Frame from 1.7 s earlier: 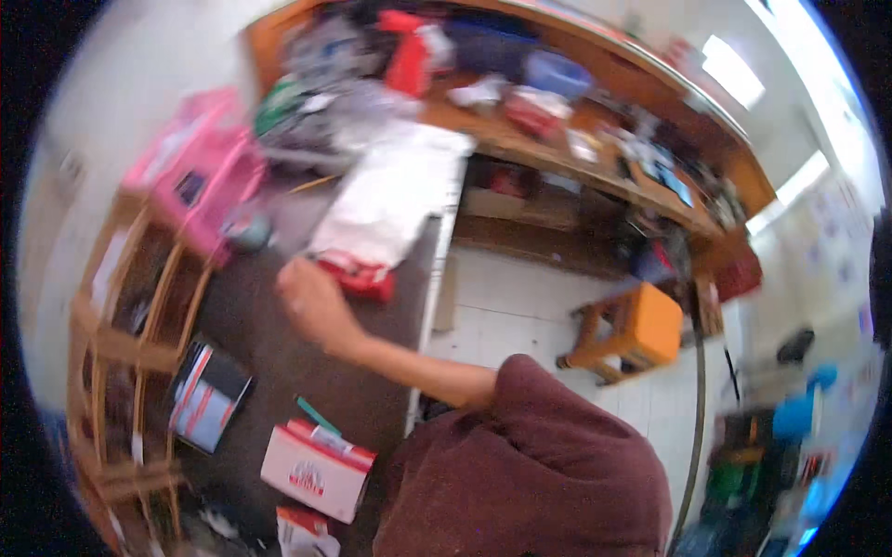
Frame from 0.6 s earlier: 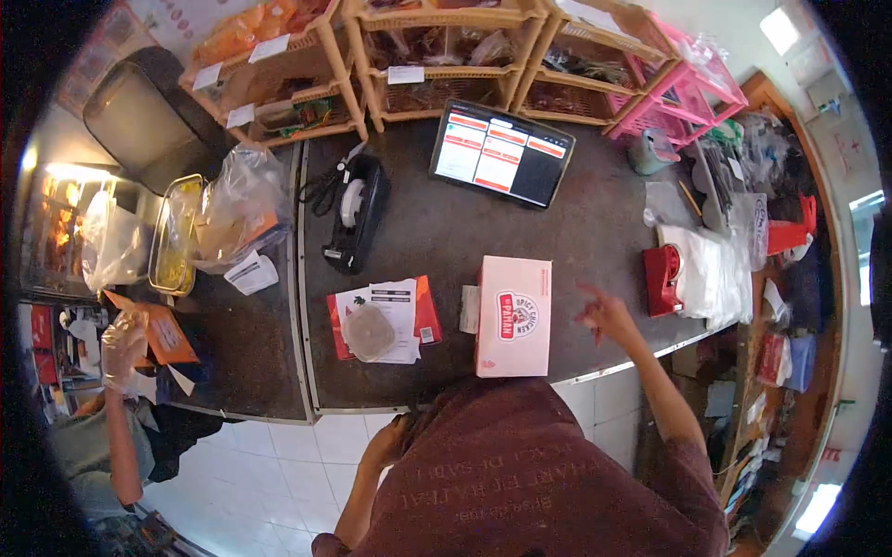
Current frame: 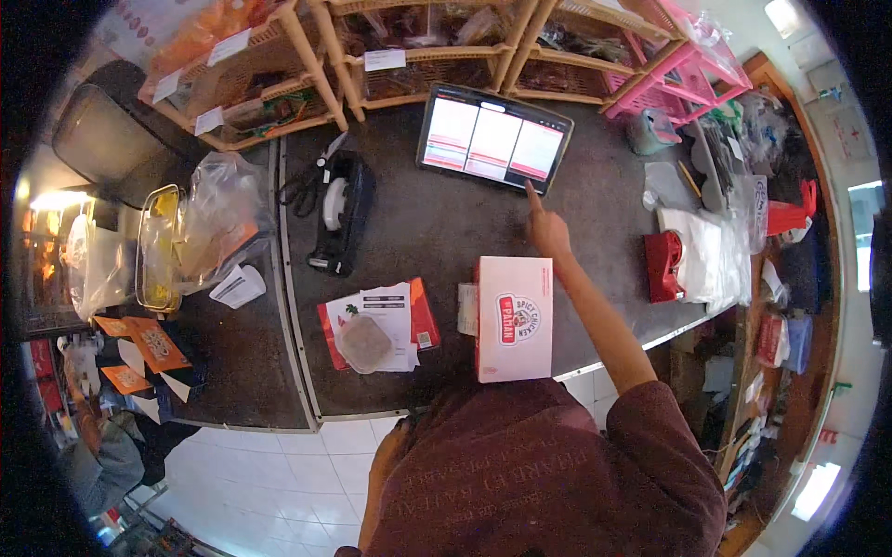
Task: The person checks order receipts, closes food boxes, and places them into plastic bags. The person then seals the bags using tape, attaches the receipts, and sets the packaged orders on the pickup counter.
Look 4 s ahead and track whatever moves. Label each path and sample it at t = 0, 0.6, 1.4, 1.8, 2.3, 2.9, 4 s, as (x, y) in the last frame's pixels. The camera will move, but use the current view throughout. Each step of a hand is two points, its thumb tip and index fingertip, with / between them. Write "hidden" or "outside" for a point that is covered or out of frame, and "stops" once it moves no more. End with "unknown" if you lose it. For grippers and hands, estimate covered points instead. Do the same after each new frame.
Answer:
clear plastic carrier bag: hidden hidden (686, 249) (696, 251) (725, 240) (720, 306) (578, 396)
left hand: (390, 439)/(385, 435) (395, 442)/(389, 436) (481, 460)/(473, 451) (508, 446)/(498, 438) (637, 380)/(638, 360) (709, 321)/(721, 271) (545, 410)/(539, 399)
right hand: (532, 217)/(533, 179) (607, 194)/(616, 184) (687, 281)/(687, 265) (717, 251)/(714, 252) (803, 200)/(795, 192) (758, 243)/(748, 238) (652, 227)/(652, 199)

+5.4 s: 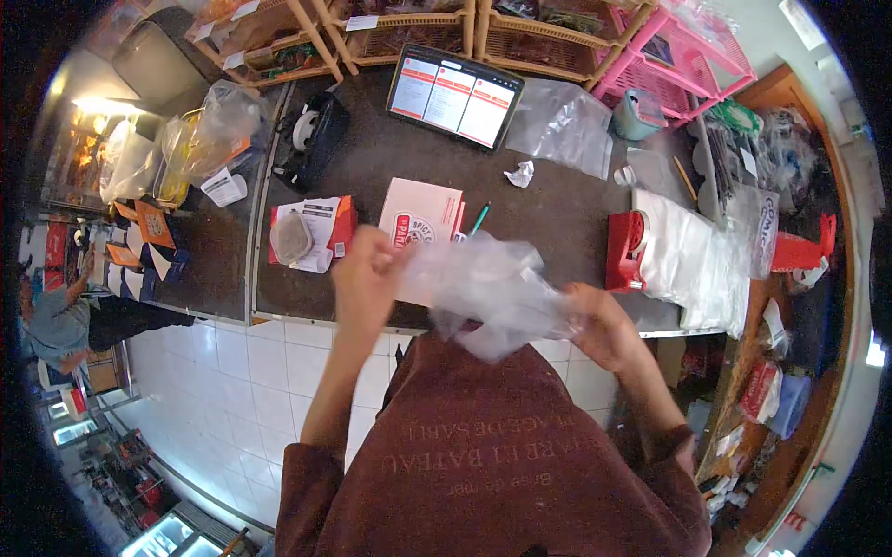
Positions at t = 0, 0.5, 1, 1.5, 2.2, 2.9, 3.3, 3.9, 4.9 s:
pink and red food box: (421, 230) (421, 230) (413, 245) (663, 135) (557, 207) (504, 229) (553, 211) (584, 174) (549, 281)
clear plastic carrier bag: (484, 292) (450, 303) (275, 277) (508, 178) (559, 245) (545, 255) (575, 252) (578, 231) (546, 296)
left hand: (419, 255)/(397, 261) (395, 283)/(350, 231) (197, 320)/(179, 277) (442, 167)/(442, 136) (511, 294)/(522, 289) (611, 324)/(610, 307) (589, 404)/(591, 370) (514, 285)/(518, 278) (507, 292)/(501, 284)
right hand: (585, 294)/(577, 295) (549, 340)/(574, 317) (450, 251)/(371, 254) (670, 189)/(695, 97) (559, 268)/(576, 215) (532, 282)/(544, 210) (533, 244)/(581, 179) (553, 205)/(620, 166) (538, 315)/(531, 312)

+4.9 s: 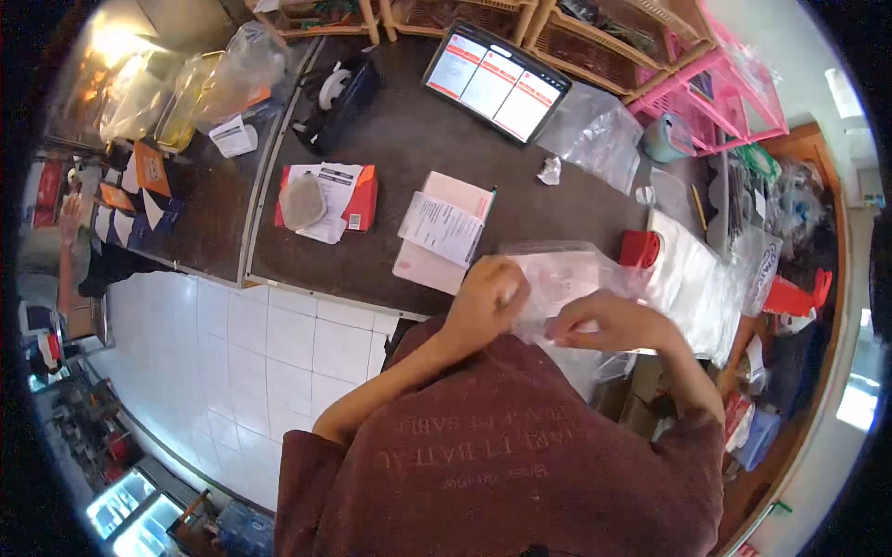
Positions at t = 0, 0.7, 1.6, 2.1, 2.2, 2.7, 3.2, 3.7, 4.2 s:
white order receipt: (442, 228) (436, 218) (111, 318) (68, 199) (67, 187) (68, 174) (68, 175) (112, 324) (207, 302)
left hand: (526, 292)/(521, 283) (413, 240)/(382, 204) (112, 357)/(107, 348) (119, 351)/(122, 344) (124, 350)/(128, 343) (137, 353)/(141, 346) (140, 356)/(145, 350) (109, 357)/(111, 344) (176, 294)/(167, 267)
right hand: (557, 321)/(548, 316) (446, 221)/(423, 196) (96, 322)/(96, 318) (58, 199)/(64, 197) (58, 187)/(64, 185) (60, 174)/(66, 171) (60, 175)/(66, 171) (99, 321)/(95, 312) (199, 311)/(212, 298)

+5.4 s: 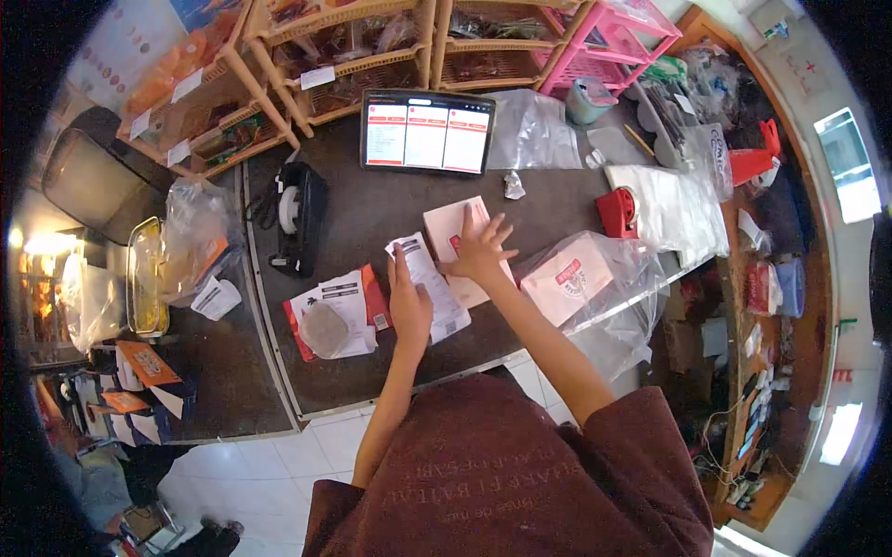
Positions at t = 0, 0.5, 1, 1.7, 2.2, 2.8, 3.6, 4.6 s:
pink and red food box: (467, 251) (647, 233) (657, 343) (570, 289) (592, 281) (581, 276) (573, 276) (621, 320)
clear plastic carrier bag: (599, 295) (599, 295) (591, 295) (580, 289) (577, 286) (571, 288) (560, 293) (600, 314)
white order receipt: (428, 285) (447, 256) (433, 240) stops
small clear plastic pouch: (613, 145) (613, 145) (613, 145) (613, 145) (613, 145) (594, 147) (538, 216) hidden
left hand: (414, 285)/(395, 243) (441, 234)/(427, 220) (585, 354)/(579, 351) (590, 365)/(586, 353) (584, 359)/(589, 334) (562, 343)/(549, 322) (543, 332)/(512, 310) (588, 369)/(597, 332)
right hand: (435, 256)/(473, 197) (669, 268)/(656, 143) (658, 331)/(622, 324) (571, 292)/(605, 268) (590, 353)/(593, 339) (600, 159)/(600, 154) (560, 208)/(555, 204) (581, 272)/(566, 264)

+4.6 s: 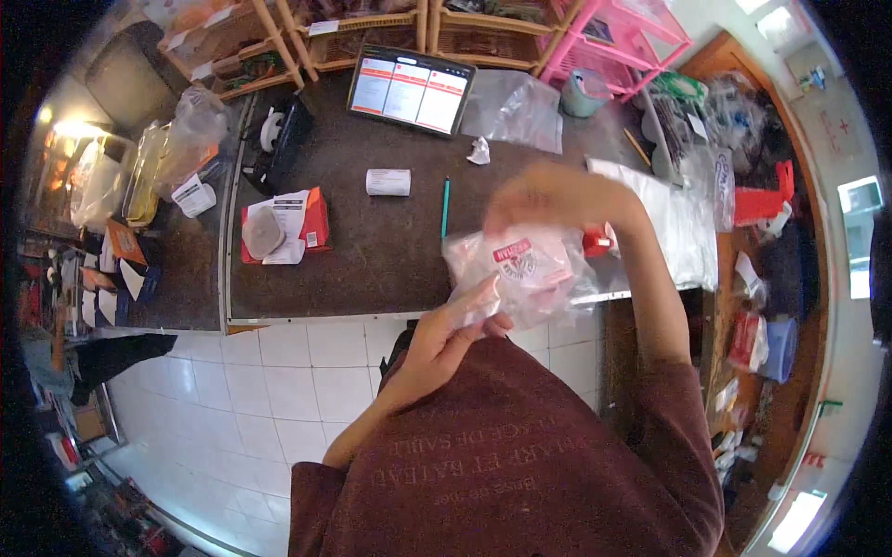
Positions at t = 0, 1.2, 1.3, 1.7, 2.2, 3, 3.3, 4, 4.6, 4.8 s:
pink and red food box: (519, 265) (517, 258) (520, 265) (497, 233) (503, 251) (496, 247) (482, 231) (509, 212) stops
clear plastic carrier bag: (519, 276) (502, 266) (491, 265) (505, 229) (508, 251) (476, 218) (483, 229) (512, 208) (510, 211) (521, 215)
thin white zip tie: hidden hidden hidden hidden hidden hidden hidden hidden (613, 83) (527, 140)
left hand: (483, 326)/(498, 282) (422, 311)/(422, 282) (420, 285)/(424, 269) (426, 232)/(427, 216) (468, 266)/(455, 201) (484, 288)/(465, 208) (501, 231)/(487, 203) (511, 215)/(506, 207) (502, 224)/(494, 222) (504, 224)/(507, 210)
right hand: (504, 221)/(494, 215) (454, 144)/(446, 129) (480, 258)/(478, 248) (593, 272)/(603, 244) (512, 228)/(506, 213) (477, 218)/(481, 197) (511, 264)/(512, 221) (536, 166)/(535, 178) (603, 80)/(604, 79) (560, 116)/(559, 120)

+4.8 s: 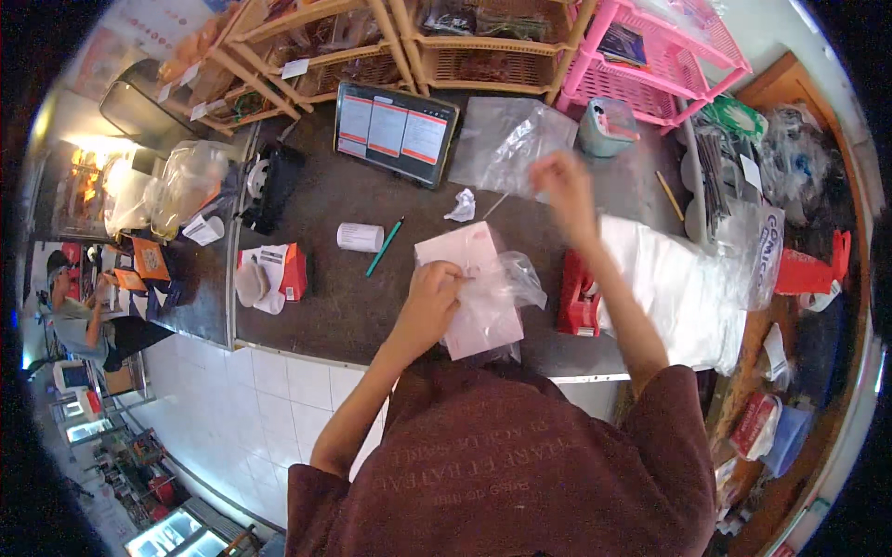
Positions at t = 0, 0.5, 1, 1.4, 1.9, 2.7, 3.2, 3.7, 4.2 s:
pink and red food box: (468, 290) (459, 295) (455, 292) (452, 300) (455, 296) (460, 295) (459, 297) (462, 292) (480, 281)
clear plastic carrier bag: (481, 292) (458, 308) (458, 286) (453, 286) (460, 282) (462, 286) (460, 289) (466, 288) (482, 284)
white order receipt: (360, 237) (360, 237) (360, 237) (360, 237) (360, 237) (360, 237) (360, 237) (360, 237) (376, 225)
thin white zip tie: (502, 199) hidden hidden hidden (445, 282) (465, 290) (468, 295) hidden hidden
left hand: (460, 301)/(465, 286) (431, 284)/(444, 274) (432, 256)/(425, 229) (433, 263)/(428, 241) (431, 295)/(430, 271) (464, 300)/(456, 294) (467, 303)/(458, 297) (470, 298)/(465, 286) (370, 218)/(343, 220)
right hand: (546, 167)/(545, 172) (471, 291)/(471, 276) (445, 281)/(451, 273) (458, 274)/(462, 270) (461, 299)/(457, 287) (477, 293)/(476, 285) (476, 300)/(472, 292) (491, 302)/(494, 302) (499, 324)/(518, 298)

